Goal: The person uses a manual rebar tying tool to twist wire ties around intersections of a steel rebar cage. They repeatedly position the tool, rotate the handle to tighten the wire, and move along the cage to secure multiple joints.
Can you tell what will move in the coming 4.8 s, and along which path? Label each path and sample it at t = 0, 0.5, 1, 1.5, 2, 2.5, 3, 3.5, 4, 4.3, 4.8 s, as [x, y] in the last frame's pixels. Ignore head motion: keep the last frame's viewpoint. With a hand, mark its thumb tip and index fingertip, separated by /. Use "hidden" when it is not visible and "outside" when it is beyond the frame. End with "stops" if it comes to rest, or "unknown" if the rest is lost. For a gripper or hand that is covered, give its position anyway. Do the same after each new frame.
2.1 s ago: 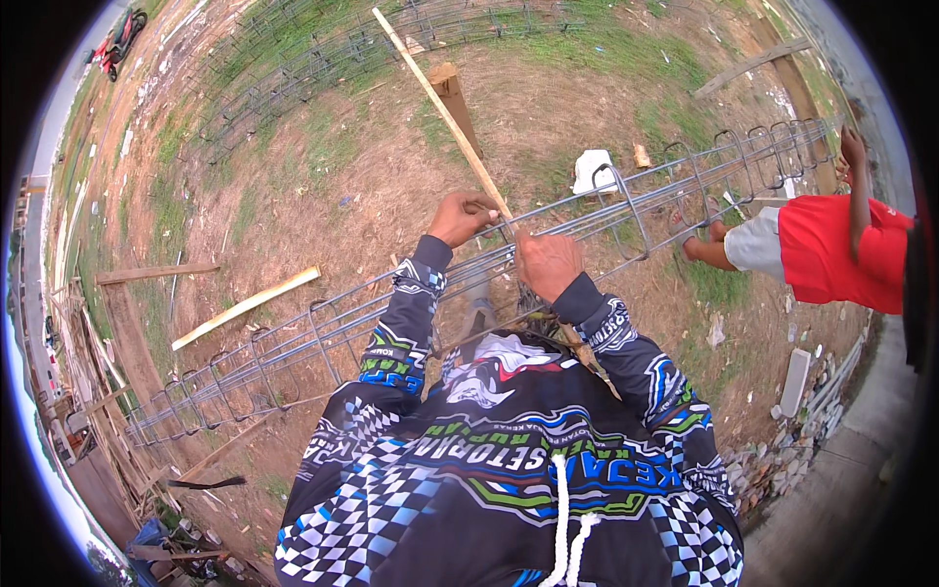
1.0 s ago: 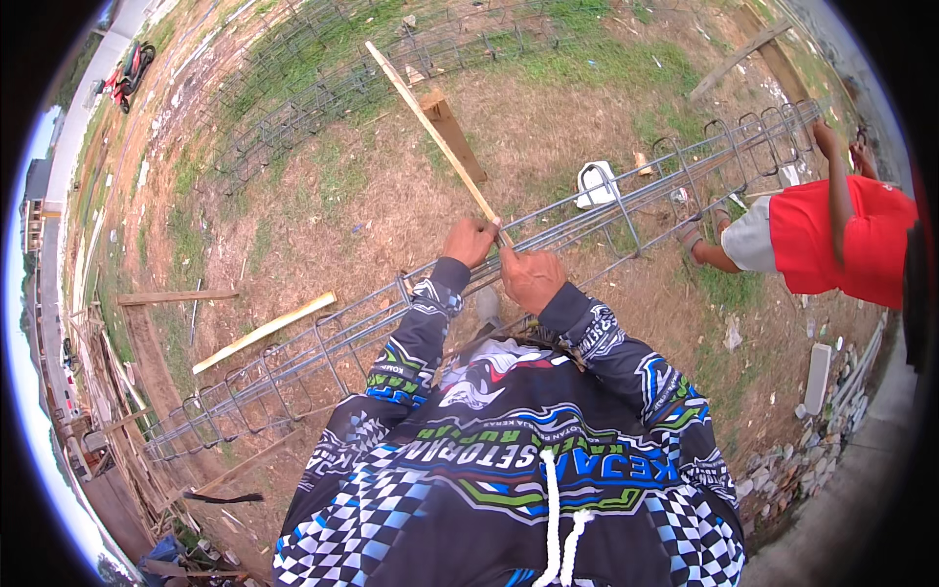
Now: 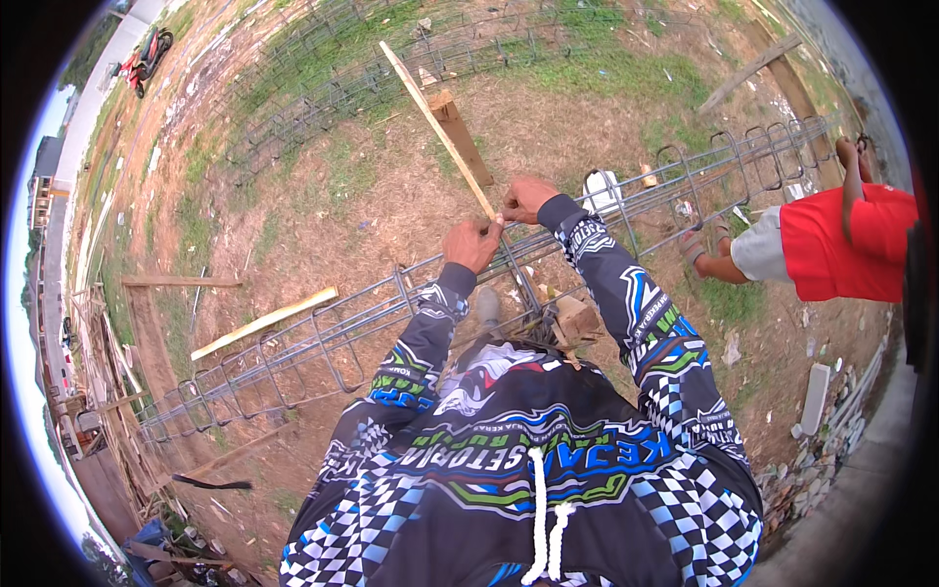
green-handled tying pincers: [531, 316] [531, 316] [531, 316] [531, 316] [531, 316] [531, 316] [531, 316] [534, 317] [605, 190] [579, 161] [540, 155]
left hand: [501, 222]/[488, 238] [499, 222]/[488, 235] [501, 220]/[492, 230] [505, 221]/[496, 231] [504, 237]/[497, 226] [500, 221]/[492, 221] [500, 222]/[493, 220] [495, 210]/[493, 220] stops
right hand: [507, 217]/[516, 212] [529, 240]/[520, 220] [512, 251]/[512, 242] [531, 245]/[508, 234] [491, 197]/[491, 195] [519, 185]/[525, 178] [485, 222]/[489, 207] [544, 319]/[546, 316] [664, 241]/[626, 196] [566, 182]/[556, 155] [528, 141]/[539, 125]

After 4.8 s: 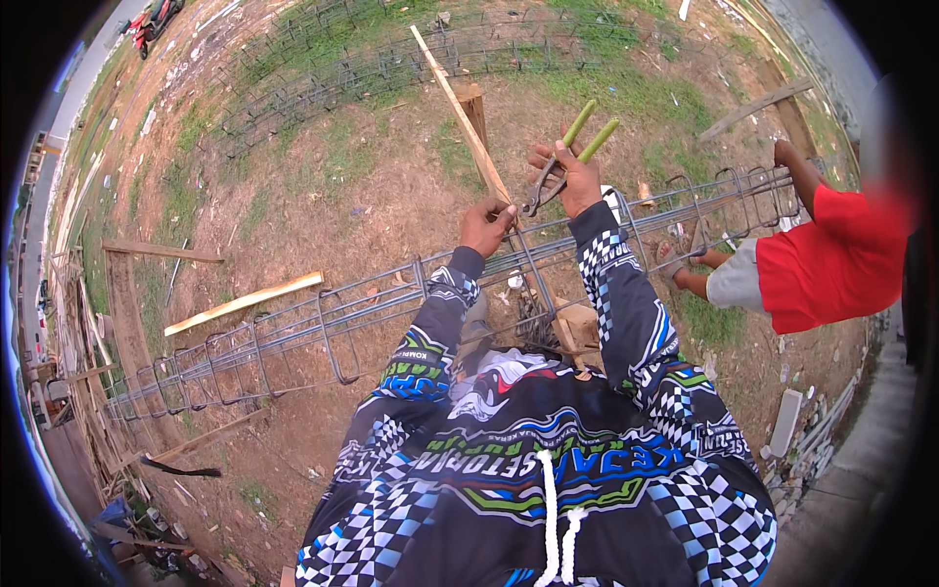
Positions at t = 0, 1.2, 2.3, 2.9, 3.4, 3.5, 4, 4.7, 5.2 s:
green-handled tying pincers: [565, 161] [534, 158] [529, 178] [520, 175] [512, 178] [516, 170] [508, 174] [486, 165] [562, 256]
thin piece of tie wire: [512, 211] hidden [556, 118] [512, 99] [511, 101] [523, 102] [491, 98] [456, 79] [435, 136]
left hand: [512, 209]/[511, 215] [540, 110]/[535, 100] [580, 153]/[569, 153] [561, 122]/[551, 131] [537, 132]/[531, 138] [544, 127]/[532, 129] [532, 131]/[531, 139] [452, 97]/[476, 103] [411, 166]/[435, 196]
right hand: [556, 146]/[564, 132] [503, 157]/[507, 151] [496, 185]/[502, 174] [488, 180]/[488, 177] [479, 189]/[484, 180] [481, 178]/[486, 177] [480, 186]/[486, 178] [480, 188]/[495, 190] [559, 252]/[544, 216]

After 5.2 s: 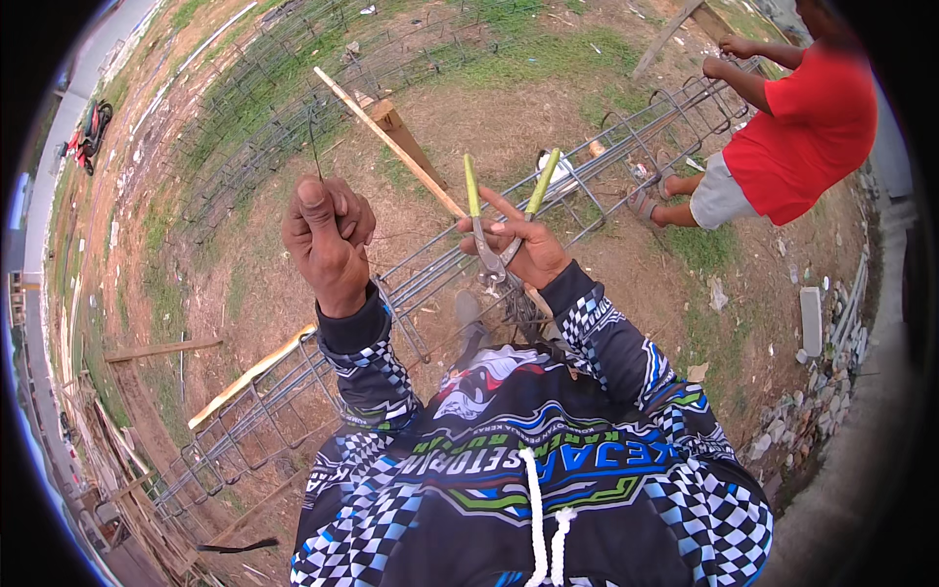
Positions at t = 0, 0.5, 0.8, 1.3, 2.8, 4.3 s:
green-handled tying pincers: [500, 227] [440, 269] stops
thin piece of tie wire: [315, 158] [366, 471] [410, 496] [516, 388] [646, 233] [530, 178]
left hand: [300, 192]/[337, 211] [363, 483]/[367, 466] [420, 501]/[409, 490] [579, 421]/[583, 413] [640, 219]/[634, 228] [534, 182]/[536, 166]
right hand: [496, 224]/[477, 197] [445, 283]/[443, 256] [444, 401]/[446, 397] [467, 349]/[447, 350] [657, 228]/[653, 232] [604, 244]/[604, 235]

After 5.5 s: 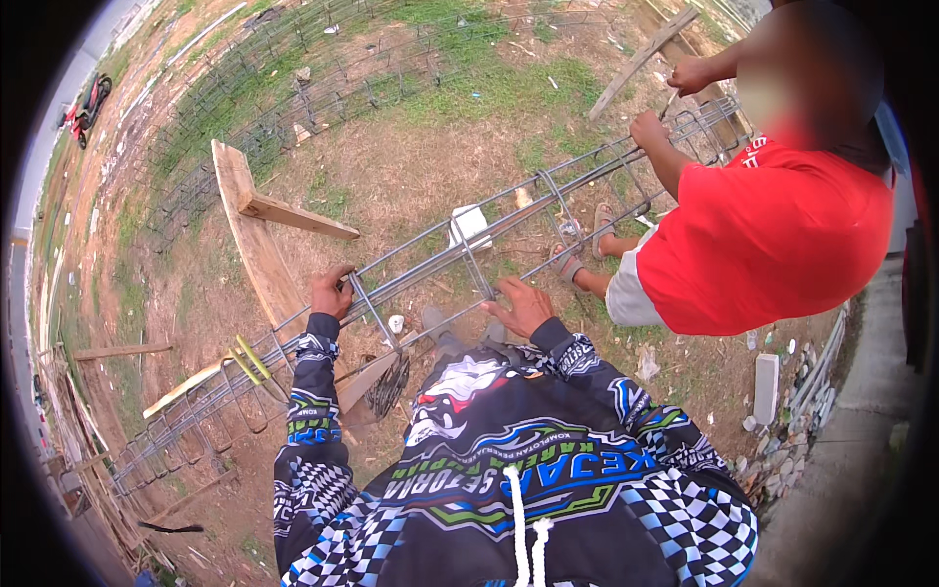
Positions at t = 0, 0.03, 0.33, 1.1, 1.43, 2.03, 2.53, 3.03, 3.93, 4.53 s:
thin piece of tie wire: [346, 274] [347, 275] [351, 270] [363, 257] [359, 268] [363, 264] [364, 277] [359, 275] [357, 262] [364, 269]
left hand: [348, 282]/[351, 269] [349, 283]/[352, 270] [358, 278]/[357, 263] [342, 260]/[358, 245] [349, 265]/[353, 283] [360, 267]/[359, 264] [362, 267]/[359, 265] [359, 277]/[360, 268] stops
right hand: [486, 308]/[497, 293] [487, 307]/[497, 288] [491, 269]/[491, 259] [373, 257]/[371, 258] [383, 266]/[375, 266] [377, 275]/[375, 271] [386, 322]/[380, 313] [372, 303]/[360, 285] [352, 252]/[360, 247] [368, 293]/[364, 252]

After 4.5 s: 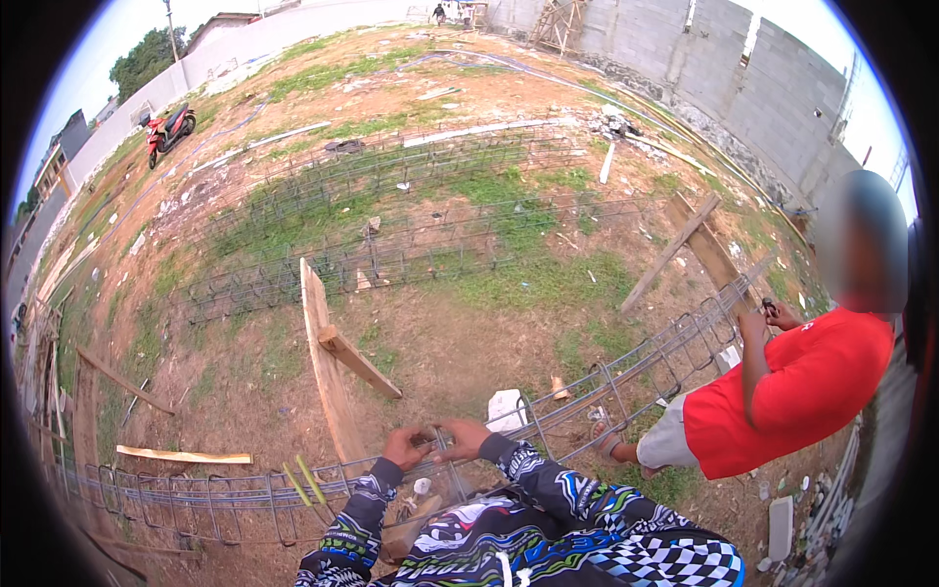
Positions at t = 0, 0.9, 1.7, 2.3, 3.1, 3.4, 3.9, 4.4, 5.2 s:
right hand: [436, 460]/[434, 423] [430, 441]/[435, 432] [433, 434]/[441, 427] [438, 440]/[439, 423] [428, 421]/[434, 419] [438, 416]/[441, 415] [455, 414]/[462, 415] stops

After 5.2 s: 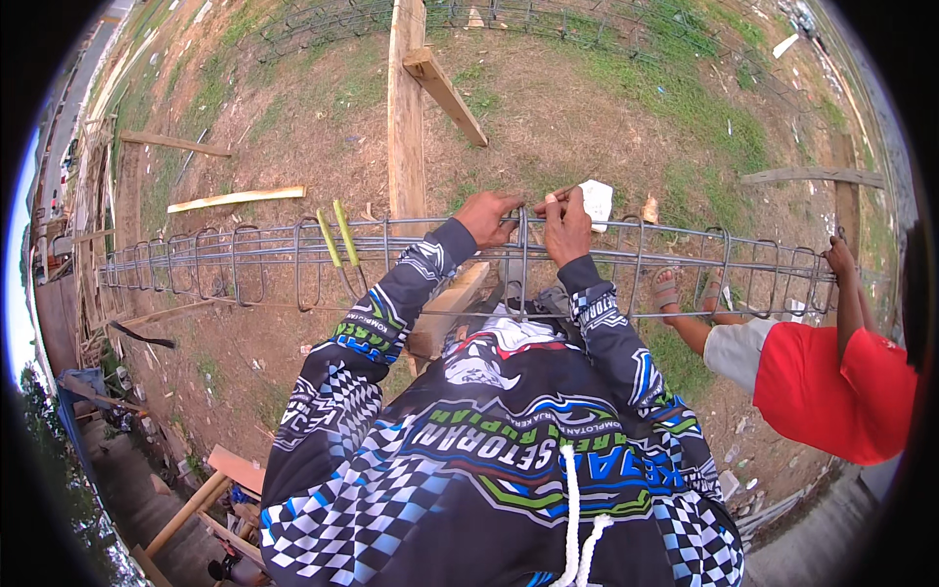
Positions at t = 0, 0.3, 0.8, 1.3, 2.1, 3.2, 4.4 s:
thin piece of tie wire: [531, 204] [535, 207] [532, 200] [565, 188] [526, 215] [518, 209] [527, 219]
right hand: [552, 197]/[558, 200] [554, 199]/[558, 201] [546, 189]/[553, 190] [544, 201]/[553, 200] [531, 217]/[533, 230] [538, 230]/[535, 211] [540, 239]/[537, 237]

